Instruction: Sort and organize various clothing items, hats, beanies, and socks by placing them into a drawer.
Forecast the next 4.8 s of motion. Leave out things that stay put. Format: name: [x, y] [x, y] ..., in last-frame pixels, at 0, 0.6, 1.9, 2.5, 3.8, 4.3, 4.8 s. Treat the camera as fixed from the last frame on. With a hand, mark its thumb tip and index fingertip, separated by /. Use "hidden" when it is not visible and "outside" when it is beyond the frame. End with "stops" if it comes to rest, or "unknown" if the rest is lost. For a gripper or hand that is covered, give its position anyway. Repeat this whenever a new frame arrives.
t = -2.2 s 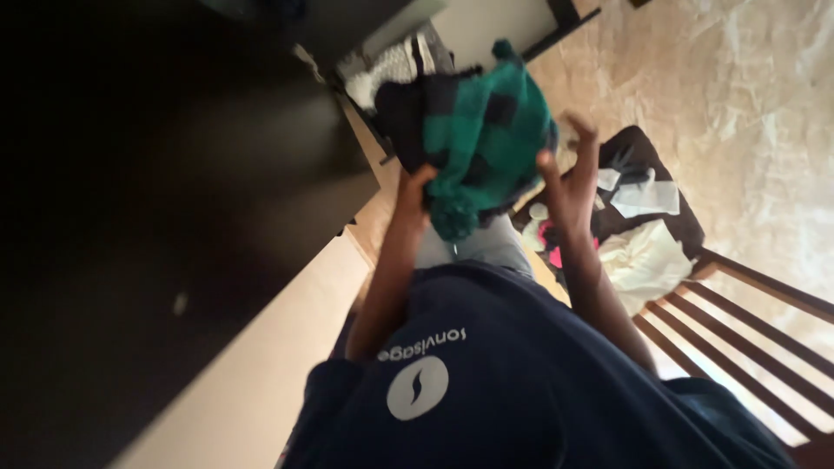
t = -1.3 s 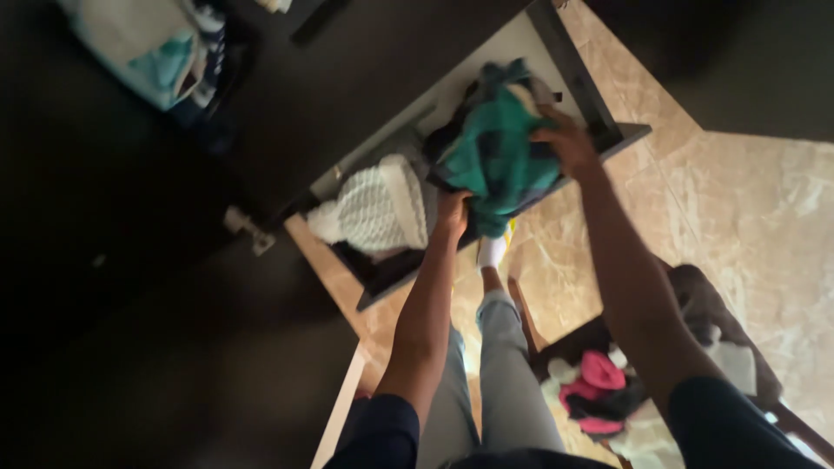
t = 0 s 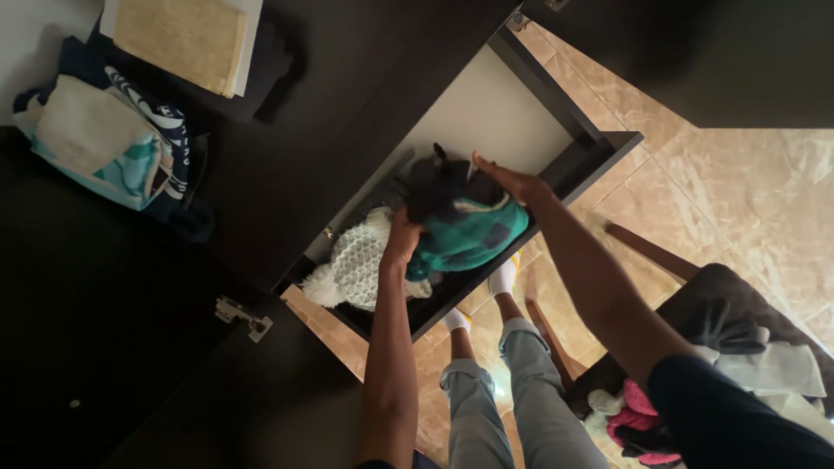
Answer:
green plaid beanie bundled with dark hats: [463, 219] [477, 185] [473, 179] [466, 200] [472, 255] stops
left hand: [426, 220]/[428, 200] [435, 180]/[428, 158] [467, 224]/[442, 194] [460, 241]/[436, 205] [508, 435]/[515, 398] [549, 435]/[553, 396] outside
right hand: [478, 153]/[476, 155] [459, 187]/[482, 146] [477, 242]/[485, 215] [477, 289]/[477, 252] outside outside/[611, 462] outside

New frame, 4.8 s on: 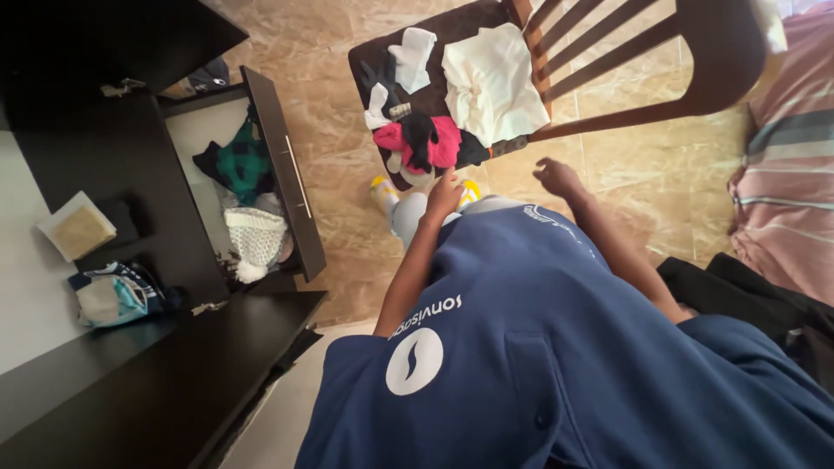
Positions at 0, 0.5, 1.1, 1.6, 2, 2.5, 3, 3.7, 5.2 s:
left hand: [458, 186]/[450, 166] [359, 202]/[353, 194] [372, 170]/[368, 162] [440, 175]/[443, 186] [443, 192]/[427, 206] [453, 197]/[445, 201] [498, 172]/[468, 200] [497, 195]/[511, 197] [725, 451]/[732, 436]
right hand: [534, 173]/[538, 165] [551, 193]/[550, 182] [516, 168]/[518, 166] [416, 184]/[416, 168] [414, 196]/[422, 181] [434, 199]/[438, 177] [557, 233]/[516, 248] [530, 249]/[528, 247] outside

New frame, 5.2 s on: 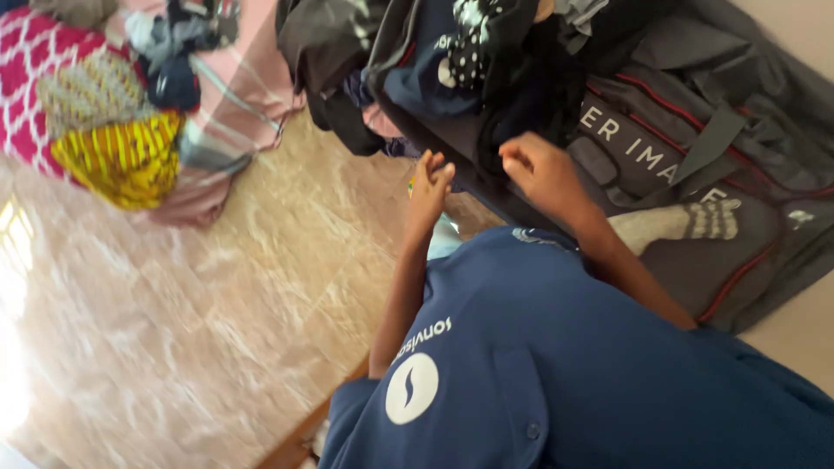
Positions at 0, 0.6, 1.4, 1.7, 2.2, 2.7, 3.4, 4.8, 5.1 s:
navy logo baseball cap: [427, 76] [411, 8] outside outside [481, 40] [486, 77] [538, 68] [494, 66] [476, 75]
dark gray glove: hidden [567, 65] [567, 65] [567, 65] [567, 65] [567, 65] [567, 65] [608, 80] [542, 57]
black and navy beanie: [528, 98] [530, 123] [543, 126] [515, 136] [683, 128] [676, 147] [628, 147] [634, 125] [634, 125]
black polka dot cloth: [469, 46] [520, 69] [478, 94] [523, 81] stops
left hand: [450, 168]/[435, 151] [392, 72]/[395, 68] [390, 39]/[394, 35] [393, 39]/[395, 33] [434, 46]/[439, 32] [454, 57]/[457, 50] [495, 84]/[493, 68] [475, 44]/[479, 11] [454, 51]/[455, 20]
right hand: [504, 160]/[501, 151] [550, 77]/[555, 53] [461, 142]/[461, 116] [528, 144]/[520, 124] [720, 123]/[770, 108] [761, 140]/[761, 132] [643, 130]/[652, 123] [646, 7]/[651, 22] [547, 78]/[557, 66]

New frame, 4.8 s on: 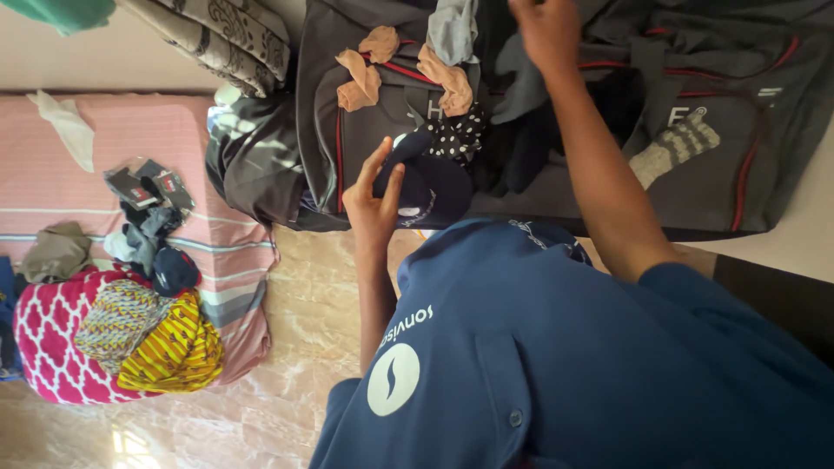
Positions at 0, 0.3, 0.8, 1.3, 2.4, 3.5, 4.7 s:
navy logo baseball cap: [427, 185] [416, 194] [434, 172] [473, 180] [509, 274] outside [495, 460]
gray striped wool sock: [674, 147] [674, 147] [674, 147] [632, 182] [548, 239] outside [516, 457]
dark gray glove: [524, 81] [453, 94] [548, 163] [636, 191] [594, 247] [587, 441] [520, 406]
left hand: [399, 167]/[385, 141] [385, 177]/[370, 153] [401, 150]/[390, 126] [456, 149]/[449, 128] [501, 249]/[494, 245] outside outside
right hand: [517, 6]/[529, 11] [469, 109]/[471, 92] [544, 129]/[540, 126] [677, 125]/[716, 132] [531, 225]/[539, 220] outside/[562, 468] [485, 444]/[472, 439]

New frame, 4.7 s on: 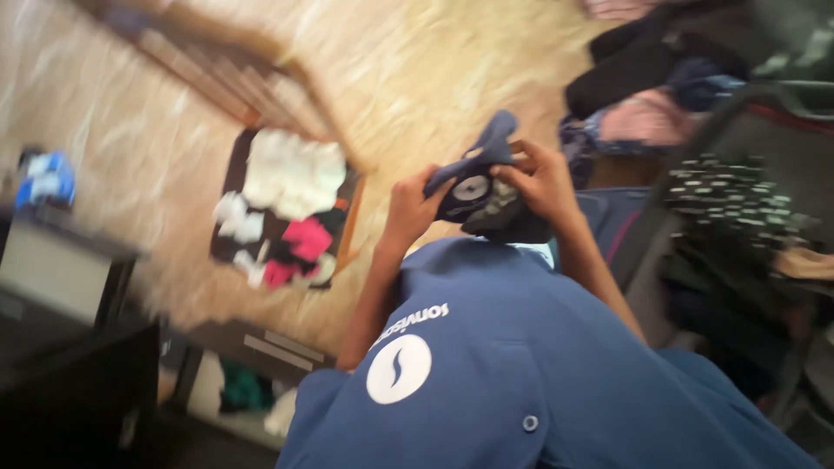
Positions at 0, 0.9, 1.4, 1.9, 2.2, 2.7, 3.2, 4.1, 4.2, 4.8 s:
navy logo baseball cap: [472, 176] outside outside outside outside outside outside outside [558, 52] [484, 230]
navy cap with red trim: outside outside outside outside outside outside outside outside [476, 25] [437, 187]
gray striped wool sock: [498, 202] outside outside outside outside outside outside outside [559, 5] [411, 151]
dark gray glove: [511, 221] [589, 68] outside outside outside outside outside outside [485, 30] [403, 123]
left hand: [455, 180]/[450, 175] outside outside outside outside outside outside outside outside/[543, 31] [523, 192]/[514, 215]
right hand: [496, 171]/[498, 158] outside outside outside outside outside outside outside outside/[522, 2] [433, 158]/[423, 149]

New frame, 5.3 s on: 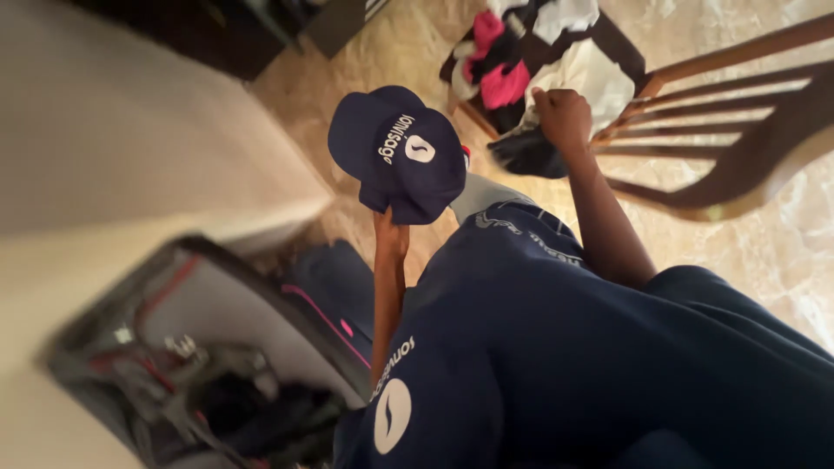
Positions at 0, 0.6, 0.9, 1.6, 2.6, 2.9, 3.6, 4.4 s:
navy logo baseball cap: [401, 150] [392, 28] outside outside outside outside outside outside
navy cap with red trim: [463, 156] outside outside outside hidden hidden hidden hidden
gray striped wool sock: [528, 124] [531, 29] [531, 29] [531, 29] hidden hidden hidden hidden
dark gray glove: [528, 154] [527, 66] [527, 66] [527, 66] hidden hidden hidden hidden
left hand: [394, 206]/[387, 188] [373, 95]/[369, 66] [349, 1]/outside outside outside outside outside outside
right hand: [531, 94]/[539, 111] outside/[445, 1] outside outside outside outside outside outside

